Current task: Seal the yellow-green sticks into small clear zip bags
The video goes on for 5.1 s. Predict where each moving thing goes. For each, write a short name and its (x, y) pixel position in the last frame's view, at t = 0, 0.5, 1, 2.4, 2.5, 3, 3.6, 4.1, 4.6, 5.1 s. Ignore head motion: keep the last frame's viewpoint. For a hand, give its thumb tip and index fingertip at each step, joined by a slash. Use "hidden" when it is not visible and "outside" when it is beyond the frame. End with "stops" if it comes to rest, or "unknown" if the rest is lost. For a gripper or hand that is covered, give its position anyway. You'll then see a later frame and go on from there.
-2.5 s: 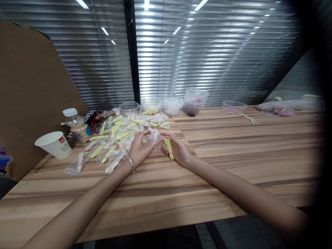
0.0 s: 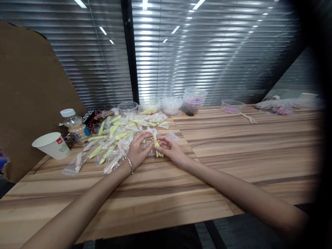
bunch of yellow-green sticks: (157, 147) (157, 148) (157, 147) (162, 147) (162, 147) (155, 143) (162, 139) (164, 138) stops
small clear zip bag: (151, 151) (151, 151) (151, 151) (151, 151) (151, 151) (151, 151) (151, 151) (151, 148) (153, 149) (153, 145)
left hand: (153, 144)/(154, 136) (153, 144)/(154, 139) (154, 144)/(153, 138) (154, 144)/(157, 141) (154, 143)/(157, 140) (153, 142)/(150, 134) (158, 152)/(155, 136) (158, 151)/(154, 134) (155, 154)/(154, 138) (157, 150)/(154, 133)
right hand: (158, 148)/(157, 140) (157, 149)/(157, 142) (157, 150)/(157, 143) (162, 146)/(159, 142) (162, 145)/(160, 141) (161, 143)/(159, 142) (163, 141)/(162, 136) (165, 139)/(164, 139) (164, 138)/(164, 140) (165, 137)/(166, 141)

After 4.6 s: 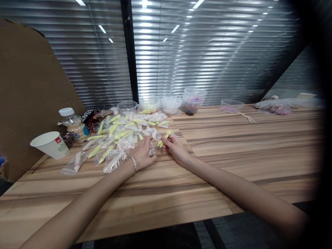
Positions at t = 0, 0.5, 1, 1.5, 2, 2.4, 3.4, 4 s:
small clear zip bag: (153, 149) (153, 144) (154, 143) stops
right hand: (163, 138)/(163, 140) (164, 137)/(165, 140) (164, 137)/(165, 140) (163, 138)/(164, 141) (163, 138)/(163, 141) (162, 139)/(163, 140) (168, 135)/(164, 133) (167, 137)/(169, 135)

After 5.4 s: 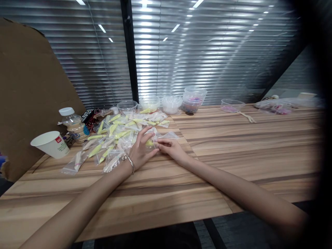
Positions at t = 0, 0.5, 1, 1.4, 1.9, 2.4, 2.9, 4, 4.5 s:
bunch of yellow-green sticks: (151, 144) (152, 136) (151, 138) (152, 138) (152, 136) (151, 139) (149, 137) (151, 143) (149, 143)
left hand: (157, 151)/(154, 133) (150, 138)/(146, 127) (150, 139)/(144, 126) (152, 141)/(146, 128) (151, 140)/(147, 133) (152, 142)/(147, 136) (149, 139)/(143, 133) (156, 144)/(154, 139) (155, 143)/(154, 142)
right hand: (158, 145)/(154, 143) (163, 139)/(160, 137) (161, 143)/(160, 140) (162, 142)/(162, 141) (163, 140)/(164, 140) (162, 142)/(162, 142) (163, 141)/(159, 139) (164, 140)/(163, 139) (160, 144)/(158, 142)

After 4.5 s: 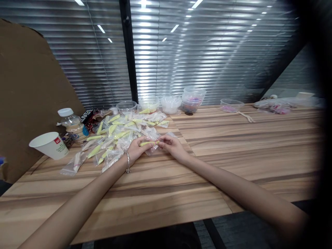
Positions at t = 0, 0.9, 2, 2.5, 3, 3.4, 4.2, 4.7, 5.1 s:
bunch of yellow-green sticks: (148, 143) (148, 146) (157, 149) (156, 147) (154, 151) (156, 155) (156, 151) (155, 154) (154, 155)
small clear zip bag: (151, 145) (152, 147) (154, 151) (153, 149) (154, 147) (157, 151) (156, 149) (156, 151) (156, 152)
right hand: (159, 144)/(157, 142) (161, 144)/(160, 146) (161, 145)/(161, 149) (161, 143)/(160, 137) (161, 145)/(162, 135) (162, 145)/(164, 139) (162, 142)/(164, 136) (161, 144)/(162, 138) (161, 145)/(162, 139)

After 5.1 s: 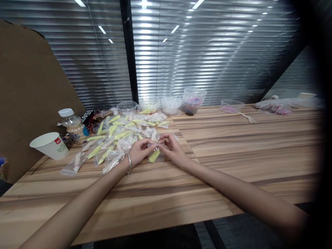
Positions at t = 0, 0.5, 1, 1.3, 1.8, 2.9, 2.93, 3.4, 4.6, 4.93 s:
right hand: (161, 146)/(162, 140) (160, 145)/(161, 140) (160, 144)/(161, 139) (160, 145)/(160, 140) (159, 146)/(160, 142) (158, 146)/(159, 149) (158, 146)/(159, 149) (159, 144)/(159, 147) (161, 142)/(162, 145) (159, 147)/(158, 148)

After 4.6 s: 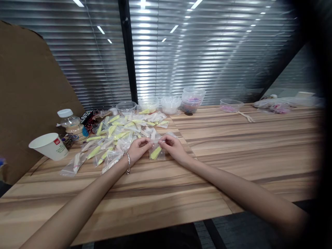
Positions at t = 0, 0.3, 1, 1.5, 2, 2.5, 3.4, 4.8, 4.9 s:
bunch of yellow-green sticks: (156, 152) (156, 158) (155, 153) (156, 156) (155, 159) (154, 155) (155, 153) (152, 134) (152, 134)
small clear zip bag: (157, 150) (157, 155) (156, 151) (157, 153) (156, 156) (155, 153) (157, 151) (155, 134) (155, 134)
left hand: (154, 143)/(154, 144) (156, 147)/(155, 149) (152, 143)/(152, 146) (154, 146)/(154, 149) (157, 147)/(156, 151) (154, 143)/(155, 145) (154, 142)/(154, 142) (149, 138)/(141, 125) (150, 139)/(144, 129)

